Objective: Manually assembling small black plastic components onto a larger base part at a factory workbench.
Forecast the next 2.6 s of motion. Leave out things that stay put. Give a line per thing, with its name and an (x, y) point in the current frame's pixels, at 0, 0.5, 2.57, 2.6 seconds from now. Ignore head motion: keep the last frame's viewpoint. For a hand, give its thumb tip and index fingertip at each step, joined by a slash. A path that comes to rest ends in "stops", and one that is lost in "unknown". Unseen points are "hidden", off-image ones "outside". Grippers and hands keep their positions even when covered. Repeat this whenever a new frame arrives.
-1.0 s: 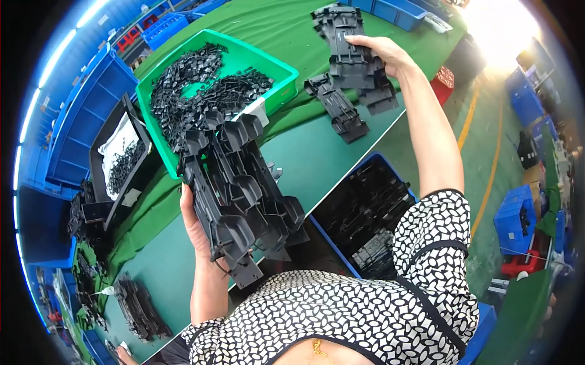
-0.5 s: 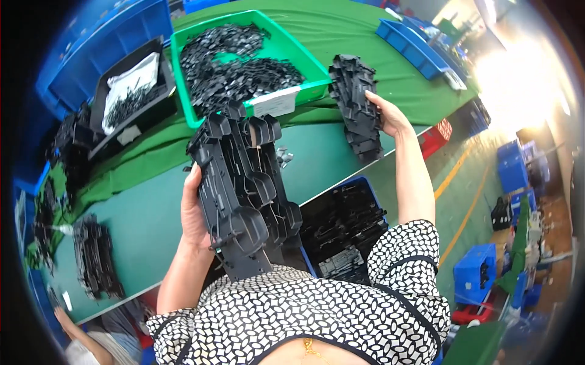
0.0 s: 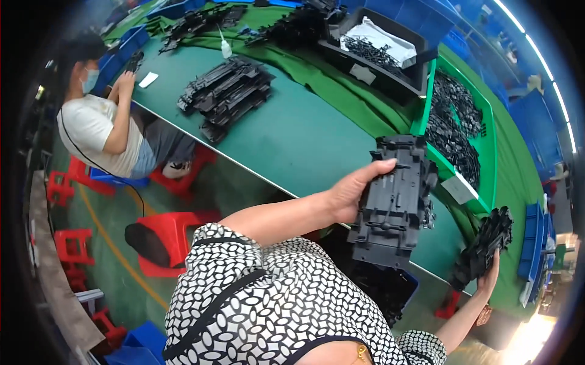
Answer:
stack of black plastic chassis bases: (395, 201) (332, 161) (282, 109) (281, 108)
stack of black plastic chassis bases: (483, 246) (488, 256) (334, 134) (334, 134)
left hand: (391, 160)/(410, 174) (313, 122)/(338, 125) (310, 95)/(287, 70) (308, 94)/(286, 67)
right hand: (497, 249)/(490, 238) (505, 268)/(500, 262) (351, 137)/(362, 131) (351, 137)/(362, 130)

